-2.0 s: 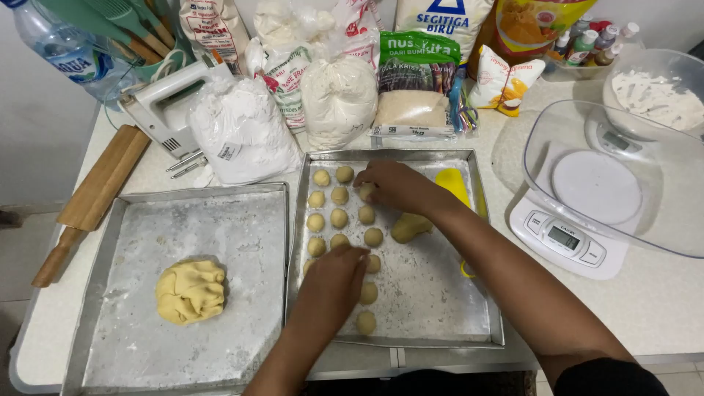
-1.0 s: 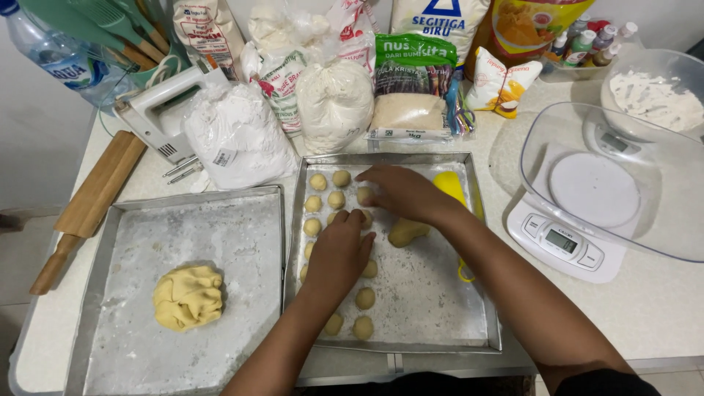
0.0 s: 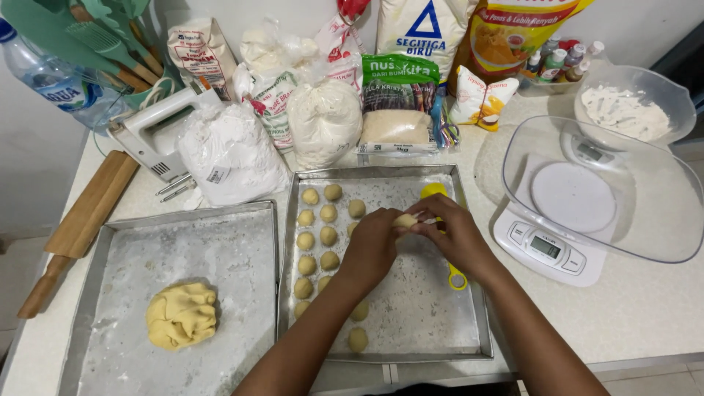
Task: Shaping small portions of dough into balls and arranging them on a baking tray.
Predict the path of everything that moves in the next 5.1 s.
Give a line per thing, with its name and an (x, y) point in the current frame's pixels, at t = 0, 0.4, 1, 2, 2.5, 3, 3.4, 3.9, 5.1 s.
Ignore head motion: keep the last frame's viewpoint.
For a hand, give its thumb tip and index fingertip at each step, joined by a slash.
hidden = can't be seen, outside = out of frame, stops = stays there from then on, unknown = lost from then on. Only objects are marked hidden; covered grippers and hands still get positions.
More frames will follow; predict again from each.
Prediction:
elongated piece of dough: (404, 222) (402, 226) (401, 226) (398, 232) (388, 226) (392, 224) (392, 225) (398, 222) (393, 229)
left hand: (403, 229)/(405, 221) (408, 243)/(401, 220) (399, 239)/(412, 228) (405, 227)/(408, 242) (400, 218)/(403, 225) (402, 227)/(397, 237) (397, 235)/(394, 231) (407, 228)/(405, 207) (401, 239)/(403, 226)
right hand: (411, 223)/(409, 210) (408, 212)/(402, 205) (408, 230)/(396, 203) (409, 226)/(404, 216) (403, 223)/(393, 215) (404, 226)/(408, 210) (402, 226)/(398, 214) (407, 219)/(408, 209) (404, 227)/(398, 216)

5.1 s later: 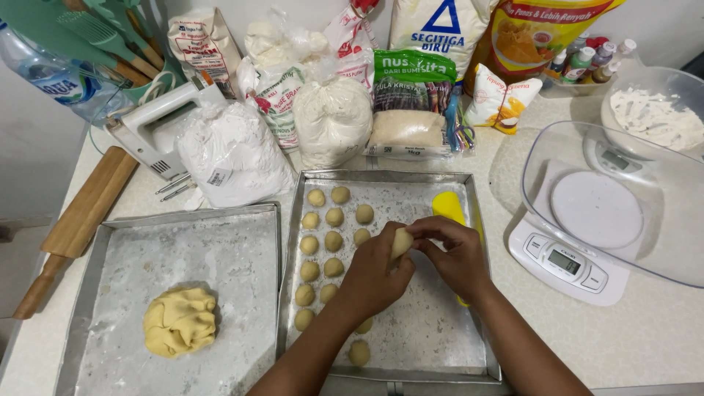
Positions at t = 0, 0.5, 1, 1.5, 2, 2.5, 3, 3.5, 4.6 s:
elongated piece of dough: (401, 243) (403, 246) (399, 243) (392, 248) (397, 248) (389, 244) (396, 245) (387, 248) (398, 249)
left hand: (410, 255)/(412, 241) (415, 251)/(409, 252) (414, 246)/(424, 233) (418, 236)/(410, 266) (424, 247)/(421, 260) (415, 235)/(406, 271) (418, 241)/(422, 244) (407, 234)/(412, 265) (420, 243)/(423, 251)
right hand: (413, 241)/(407, 229) (444, 224)/(434, 224) (443, 222)/(433, 214) (444, 221)/(433, 215) (443, 222)/(433, 216) stops

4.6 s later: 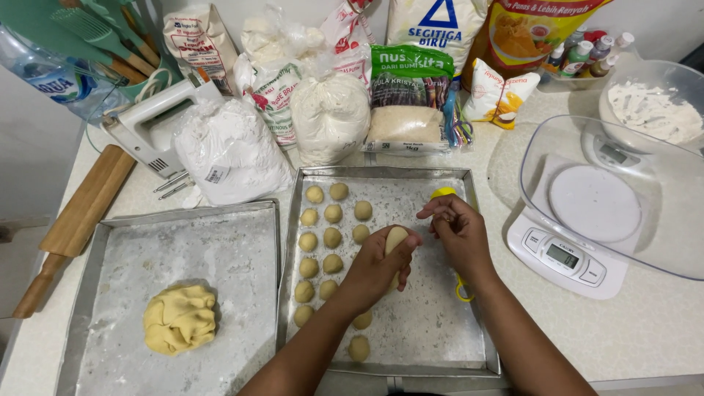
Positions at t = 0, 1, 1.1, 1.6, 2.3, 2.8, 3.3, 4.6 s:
yellow spatula: (443, 194) (439, 218) (436, 222) (439, 240) (419, 246) (409, 235) (447, 233) (449, 276)
elongated piece of dough: (395, 243) (415, 242) (415, 241) (413, 241) (409, 246) stops
small dough ball: hidden hidden hidden hidden hidden hidden (415, 234) (454, 250)
left hand: (417, 236)/(420, 245) (414, 252)/(413, 238) (415, 251)/(411, 238) (413, 255)/(409, 242) (407, 252)/(401, 265) (407, 254)/(407, 255) (408, 258)/(407, 247) (411, 257)/(407, 247)
right hand: (436, 217)/(425, 211) (449, 231)/(451, 210) (444, 235)/(448, 210) (438, 243)/(437, 224) (436, 261)/(424, 242) (421, 246)/(414, 235) (440, 217)/(447, 195) (448, 248)/(449, 236)

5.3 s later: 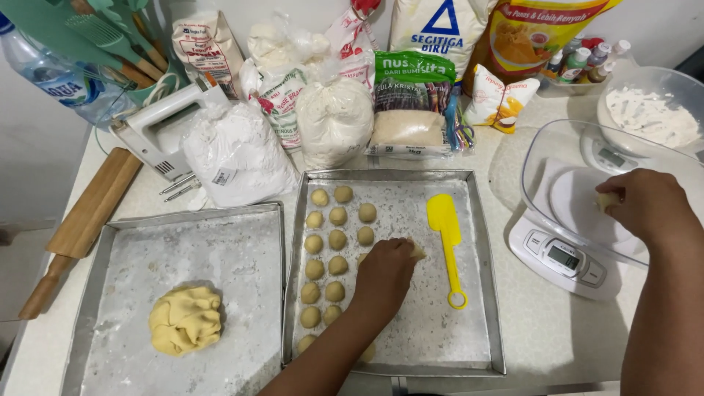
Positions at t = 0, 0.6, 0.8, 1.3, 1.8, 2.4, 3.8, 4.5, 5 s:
small dough ball: (606, 200) (593, 201) (593, 201) (593, 201) (593, 201) (593, 201) (436, 168) (365, 187) (366, 191)
left hand: (415, 258)/(407, 264) (413, 263)/(410, 247) stops
right hand: (616, 208)/(601, 192) (447, 213)/(439, 201) (418, 220)/(408, 213) (419, 222)/(410, 217) (417, 224)/(409, 219) (417, 224)/(409, 219) (425, 173)/(415, 165) (367, 189)/(355, 191) (367, 197)/(359, 187)

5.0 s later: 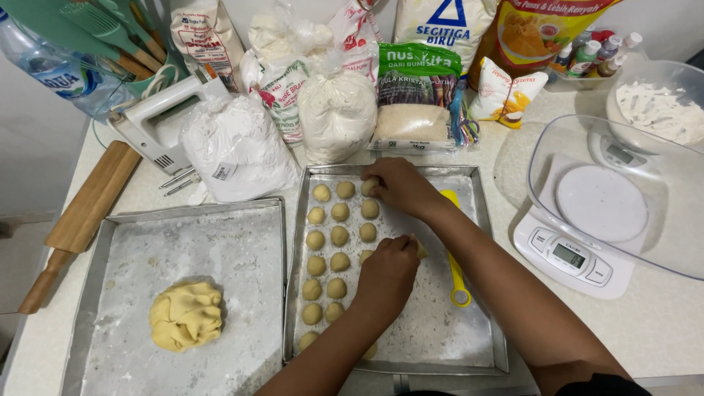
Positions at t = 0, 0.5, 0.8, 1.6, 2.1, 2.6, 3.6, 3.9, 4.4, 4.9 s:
yellow spatula: (454, 267) (454, 267) (457, 236) (463, 238) (449, 241) (438, 248) (426, 242) (422, 237) (415, 225) (432, 248)
left hand: (412, 264)/(413, 246) (415, 264)/(405, 239) (410, 263)/(406, 246) (419, 255)/(411, 236) (421, 252)/(411, 236) (420, 252)/(409, 235) (415, 253)/(404, 239) (407, 253)/(404, 242) (398, 255)/(402, 251) (412, 253)/(405, 244)
right hand: (371, 192)/(363, 182) (414, 184)/(412, 169) (447, 249)/(453, 223) (455, 254)/(464, 213) (448, 247)/(450, 235) (432, 246)/(433, 237) (430, 248)/(428, 259) (424, 242)/(426, 259) (413, 225)/(419, 240) (435, 252)/(437, 270)

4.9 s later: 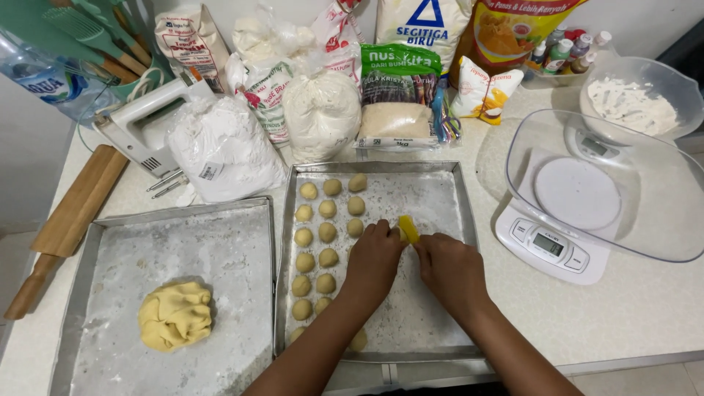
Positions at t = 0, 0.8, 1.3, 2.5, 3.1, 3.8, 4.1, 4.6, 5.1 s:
yellow spatula: (412, 235) (407, 224) (434, 228) (437, 248) stops
small dough piece: hidden hidden (404, 222) (408, 207) (401, 214) (395, 219) (403, 227) (396, 220) (397, 218)
left hand: (399, 246)/(392, 238) (400, 257)/(393, 258) (400, 256)/(394, 253) (402, 252)/(393, 247) (387, 226)/(386, 206) (393, 222)/(388, 220) (401, 233)/(395, 224) (398, 231)/(386, 226) (401, 224)/(392, 223)
right hand: (420, 243)/(423, 261) (410, 223)/(413, 225) (436, 206)/(446, 181) (410, 209)/(396, 195) (406, 212)/(392, 205) (403, 224)/(397, 207) (411, 221)/(407, 214) (397, 231)/(392, 204) (407, 220)/(402, 211)

